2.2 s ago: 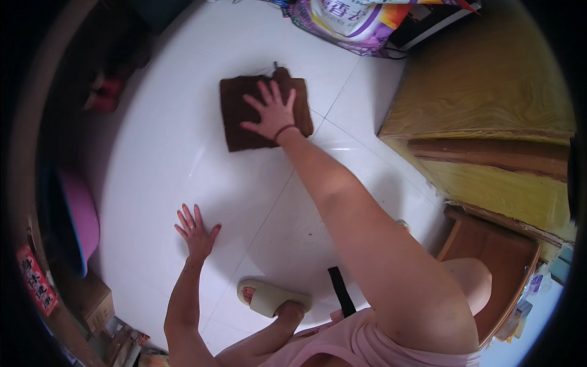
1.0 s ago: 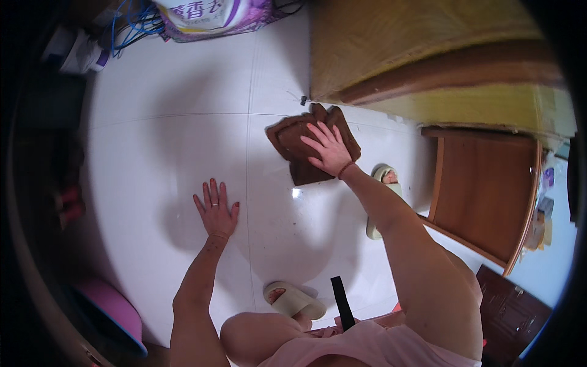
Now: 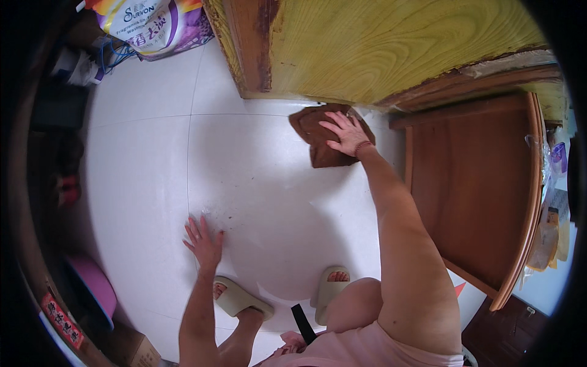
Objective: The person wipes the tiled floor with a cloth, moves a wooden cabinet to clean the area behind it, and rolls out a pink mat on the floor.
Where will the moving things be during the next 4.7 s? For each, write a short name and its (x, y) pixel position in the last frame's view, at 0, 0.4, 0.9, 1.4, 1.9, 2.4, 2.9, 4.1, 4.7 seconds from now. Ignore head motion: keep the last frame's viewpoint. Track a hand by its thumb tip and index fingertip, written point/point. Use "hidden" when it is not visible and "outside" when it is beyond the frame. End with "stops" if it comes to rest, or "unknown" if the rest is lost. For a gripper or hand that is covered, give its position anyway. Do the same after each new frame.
brown cleaning cloth: (330, 134) (369, 141) (338, 217) (333, 173) (334, 172) (334, 172) (350, 137) (227, 93) (234, 224)
left hand: (220, 235)/(200, 218) (234, 252)/(207, 234) (234, 251)/(205, 236) (228, 245)/(203, 236) unknown
right hand: (329, 145)/(323, 124) (367, 148)/(371, 130) (333, 231)/(335, 213) (337, 162)/(340, 149) (364, 99)/(356, 99) (352, 127)/(353, 118) (341, 139)/(353, 121) (222, 95)/(222, 74) (251, 232)/(230, 233)

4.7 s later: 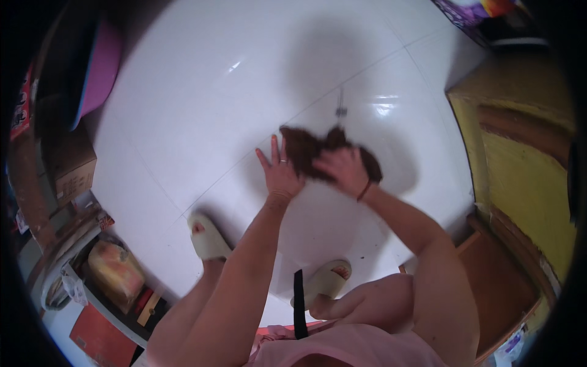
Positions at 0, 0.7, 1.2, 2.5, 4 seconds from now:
brown cleaning cloth: (328, 156) (428, 139) (358, 191) (447, 226) (343, 221)
right hand: (329, 176)/(316, 160) (413, 150)/(421, 130) (353, 205)/(357, 188) (441, 221)/(451, 221) (330, 232)/(343, 218)

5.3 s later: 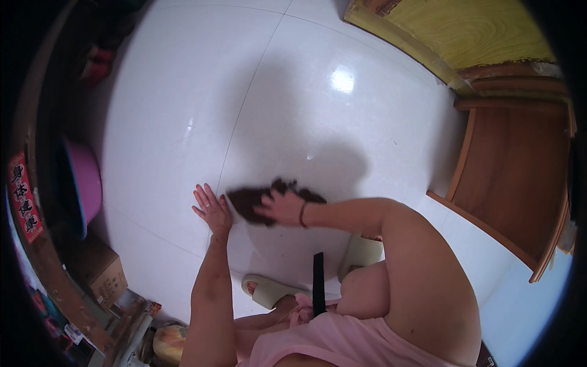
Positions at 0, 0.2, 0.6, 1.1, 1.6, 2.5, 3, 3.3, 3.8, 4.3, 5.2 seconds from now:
brown cleaning cloth: (271, 204) (293, 203) (397, 139) (376, 142) (371, 132) (395, 92) (297, 209) (386, 131) (408, 88) (222, 106) (234, 134)
right hand: (276, 215)/(257, 205) (305, 212)/(286, 197) (392, 154)/(395, 132) (396, 145)/(379, 140) (356, 158)/(359, 126) (381, 96)/(390, 84) (300, 220)/(284, 221) (397, 142)/(394, 126) (393, 80)/(407, 73) (226, 129)/(210, 115) (253, 110)/(250, 97)

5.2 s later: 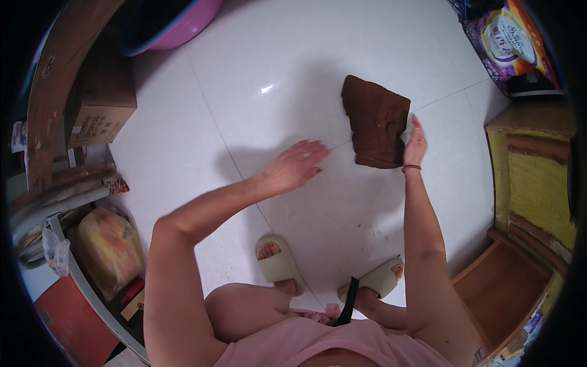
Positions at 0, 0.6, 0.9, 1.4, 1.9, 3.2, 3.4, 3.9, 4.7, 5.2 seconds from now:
brown cleaning cloth: (376, 122) (370, 87) (334, 42) (285, 82) (345, 238) (190, 224) (248, 175) (219, 194) (345, 208) (207, 142)
left hand: (318, 170)/(325, 151) (389, 102)/(391, 79) (350, 45)/(339, 25) (315, 85)/(284, 66) (354, 246)/(353, 227) (198, 212)/(185, 217) (272, 180)/(256, 170) (220, 207)/(210, 196) (345, 216)/(355, 206) (212, 130)/(199, 131)
right hand: (412, 125)/(412, 114) (414, 145)/(421, 131) (417, 147)/(424, 132) (414, 143)/(421, 129) (412, 136)/(421, 123) (396, 116)/(406, 103) unknown

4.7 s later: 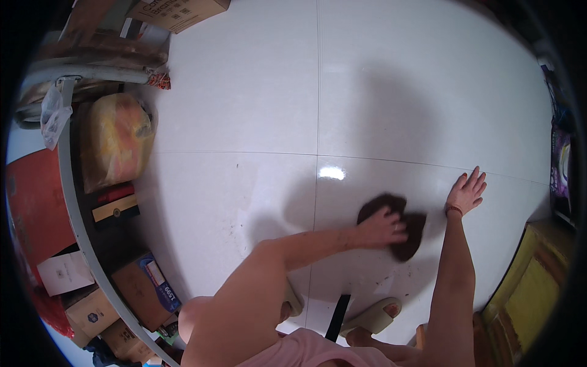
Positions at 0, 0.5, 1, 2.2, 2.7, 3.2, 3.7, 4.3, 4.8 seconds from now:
brown cleaning cloth: (393, 226) (294, 82) (347, 30) (263, 189) (244, 127) (372, 258) (407, 170) (426, 162) (421, 264)
left hand: (388, 234)/(404, 229) (308, 72)/(290, 66) (370, 26)/(355, 19) (254, 197)/(253, 181) (265, 121)/(251, 112) (363, 278)/(379, 273) (409, 190)/(419, 171) (433, 181)/(440, 160) (412, 282)/(425, 272)

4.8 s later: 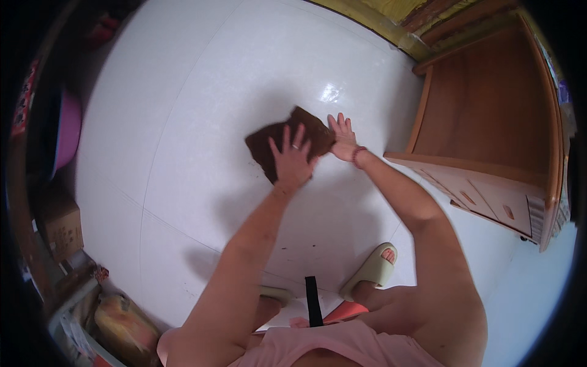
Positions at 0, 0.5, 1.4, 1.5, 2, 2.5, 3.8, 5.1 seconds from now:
brown cleaning cloth: (289, 144) (294, 203) (251, 178) (191, 182) (238, 95) (338, 139) (241, 146) (284, 75)
left hand: (312, 158)/(306, 139) (290, 219)/(297, 203) (245, 189)/(237, 174) (193, 175)/(176, 172) (258, 87)/(242, 77) (353, 158)/(356, 141) (217, 135)/(219, 134) (299, 77)/(296, 60)
right hand: (327, 144)/(330, 119) (382, 189)/(381, 168) (381, 189)/(379, 169) (380, 190)/(378, 170) (377, 196)/(376, 175) (376, 195)/(375, 173) unknown

